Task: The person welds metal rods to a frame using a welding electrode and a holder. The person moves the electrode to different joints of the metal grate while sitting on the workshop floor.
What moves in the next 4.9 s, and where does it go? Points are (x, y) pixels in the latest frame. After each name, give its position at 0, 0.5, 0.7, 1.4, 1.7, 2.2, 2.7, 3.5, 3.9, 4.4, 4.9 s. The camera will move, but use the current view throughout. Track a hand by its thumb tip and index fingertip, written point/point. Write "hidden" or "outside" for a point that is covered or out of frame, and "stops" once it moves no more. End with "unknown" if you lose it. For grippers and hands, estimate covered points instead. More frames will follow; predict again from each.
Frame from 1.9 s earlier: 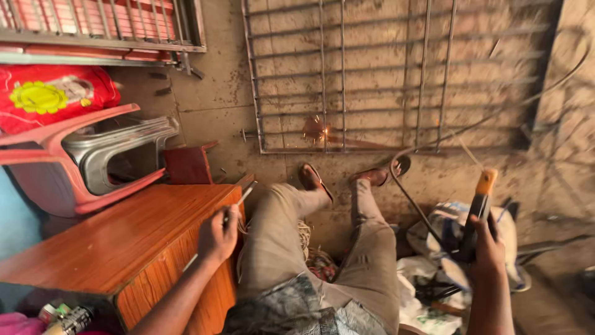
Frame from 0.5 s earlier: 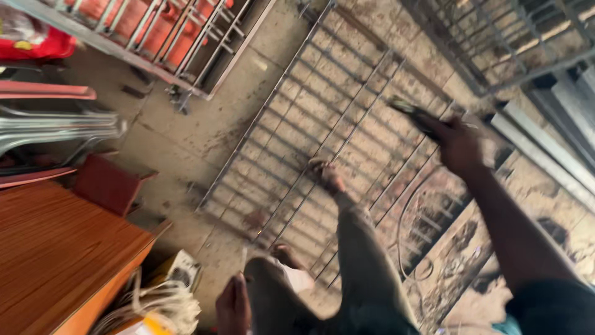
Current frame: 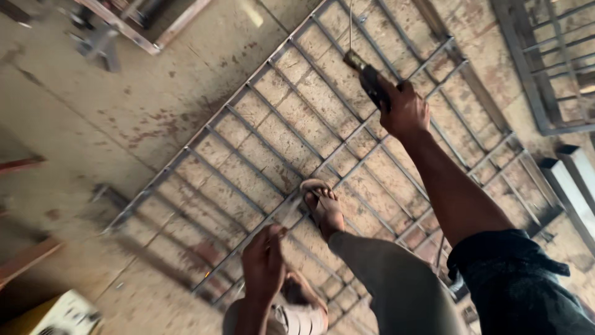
black and orange electrode holder: (372, 84) (368, 64) (368, 59) (368, 58) (372, 53) (389, 10) (367, 24) (365, 24) (364, 23) (364, 28) (364, 32)
long grey welding rod: (274, 237) (272, 186) (268, 196) (257, 207) (253, 203) (248, 201) (244, 199) (241, 201) (239, 204) stops
left hand: (275, 232)/(282, 230) (291, 165)/(290, 170) (291, 176)/(288, 182) (279, 185)/(278, 189) (275, 182)/(273, 197) (271, 177)/(268, 190) (267, 177)/(263, 190) (265, 176)/(262, 184) (264, 179)/(257, 181) (260, 180)/(259, 189) (261, 182)/(260, 194)
right hand: (383, 104)/(380, 78) (373, 82)/(379, 57) (372, 80)/(379, 53) (374, 76)/(380, 51) (376, 75)/(383, 47) (386, 28)/outside (362, 41)/(379, 23) (361, 39)/(373, 27) (361, 38)/(373, 28) (362, 38)/(373, 31) (362, 46)/(373, 34)

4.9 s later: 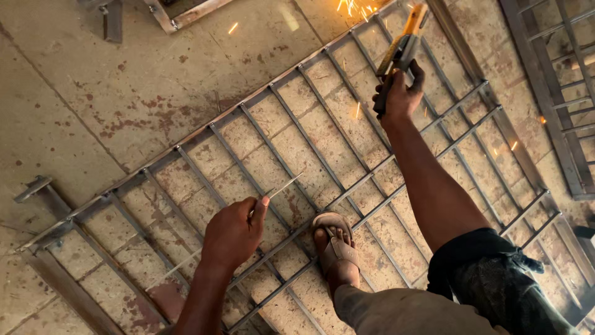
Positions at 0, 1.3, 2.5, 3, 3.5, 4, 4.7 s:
black and orange electrode holder: (402, 56) (442, 68) (386, 47) (389, 47) (392, 46) (397, 47) (438, 24)
long grey welding rod: (226, 231) (499, 197) (313, 40) (315, 66) (312, 66) (315, 58) (308, 1)
left hand: (266, 201)/(258, 221) (566, 159)/(532, 210) (325, 24)/(318, 65) (328, 49)/(320, 90) (326, 50)/(318, 90) (328, 41)/(321, 81) outside/(320, 29)
right hand: (398, 70)/(410, 61) (445, 67)/(437, 80) (375, 44)/(386, 62) (379, 44)/(387, 60) (391, 41)/(388, 59) (403, 44)/(393, 60) (416, 36)/(450, 33)

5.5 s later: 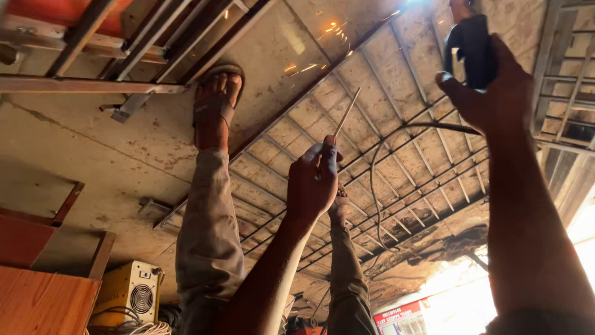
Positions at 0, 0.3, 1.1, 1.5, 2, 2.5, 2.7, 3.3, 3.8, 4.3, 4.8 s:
black and orange electrode holder: (470, 48) (437, 51) (416, 49) (415, 48) (414, 48) (417, 44) (419, 49) (484, 29) (481, 31) (476, 32) (473, 35)
long grey welding rod: (329, 149) (328, 148) (325, 145) (325, 144) (325, 145) (324, 142) (324, 142) (324, 140) stops
right hand: (444, 81)/(486, 39) (409, 94)/(461, 34) (393, 95)/(436, 29) (394, 93)/(436, 27) (395, 92)/(439, 25) (397, 89)/(442, 25) (397, 92)/(447, 31) (452, 47)/(473, 25) (451, 51)/(477, 25) (445, 54)/(465, 25) (440, 58)/(472, 25)

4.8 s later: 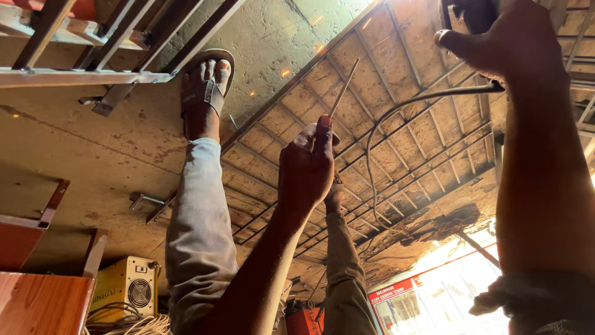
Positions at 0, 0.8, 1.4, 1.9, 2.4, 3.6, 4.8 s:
black and orange electrode holder: (476, 17) (482, 166) (406, 108) (388, 72) (398, 53) (377, 92) (359, 89)
long grey welding rod: (324, 127) (307, 193) (304, 248) (334, 228) (329, 251) (314, 281) (310, 285)
left hand: (327, 120)/(333, 145) (310, 178)/(316, 181) (302, 249)/(319, 245) (352, 242)/(350, 235) (363, 276)/(358, 265) (344, 294)/(335, 282) (340, 300)/(332, 286)
right hand: (441, 41)/(474, 6) (472, 197)/(503, 163) (408, 131)/(419, 111) (383, 90)/(391, 70) (382, 55)/(395, 48) (375, 112)/(382, 88) (359, 110)/(365, 83)

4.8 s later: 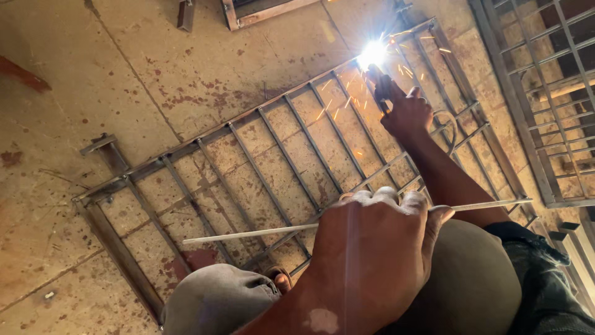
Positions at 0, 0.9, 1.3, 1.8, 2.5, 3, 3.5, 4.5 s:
black and orange electrode holder: (384, 89) (376, 99) (366, 102) (366, 100) (365, 100) (346, 110) stops
long grey welding rod: (361, 221) (364, 222) (365, 225) (367, 225) (370, 232) (373, 233) (376, 229) (379, 230)
left hand: (447, 213)/(414, 220) (450, 221)/(411, 231) (456, 223)/(417, 227) (461, 222)/(418, 227) (464, 234)/(421, 237) (459, 240)/(426, 237) (455, 241)/(430, 234) (454, 236)/(441, 224)
right hand: (385, 120)/(389, 83) (381, 132)/(381, 95) (374, 125)/(371, 90) (371, 123)/(374, 91) (371, 128)/(375, 95) (356, 137)/(349, 99) stops

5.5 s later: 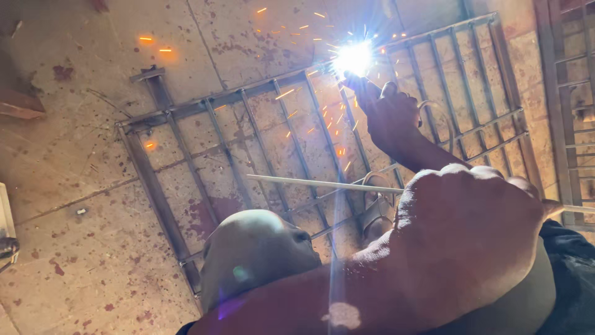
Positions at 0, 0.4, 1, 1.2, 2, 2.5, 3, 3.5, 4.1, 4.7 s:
black and orange electrode holder: (367, 98) (366, 96) (365, 88) (349, 92) (335, 68) (331, 67) (324, 55) (319, 65) (309, 62) (295, 54)
long grey welding rod: (435, 194) (434, 191) (435, 184) (441, 178) (447, 147) (458, 138) (457, 139) (452, 139) (453, 146) hidden
left hand: (522, 219)/(516, 212) (524, 217)/(515, 206) (532, 234)/(520, 226) (537, 231)/(526, 221) (540, 211)/(529, 196) (555, 206)/(540, 190) (561, 193)/(542, 177) (563, 186)/(543, 170) (575, 184)/(550, 168) unknown
right hand: (377, 118)/(361, 71) (373, 101)/(354, 75) (371, 104)/(345, 76) (365, 122)/(345, 83) (349, 98)/(337, 73) (347, 92)/(346, 69) (347, 84)/(335, 41) (327, 80)/(326, 59) (324, 84)/(330, 59) (308, 81)/(297, 43)

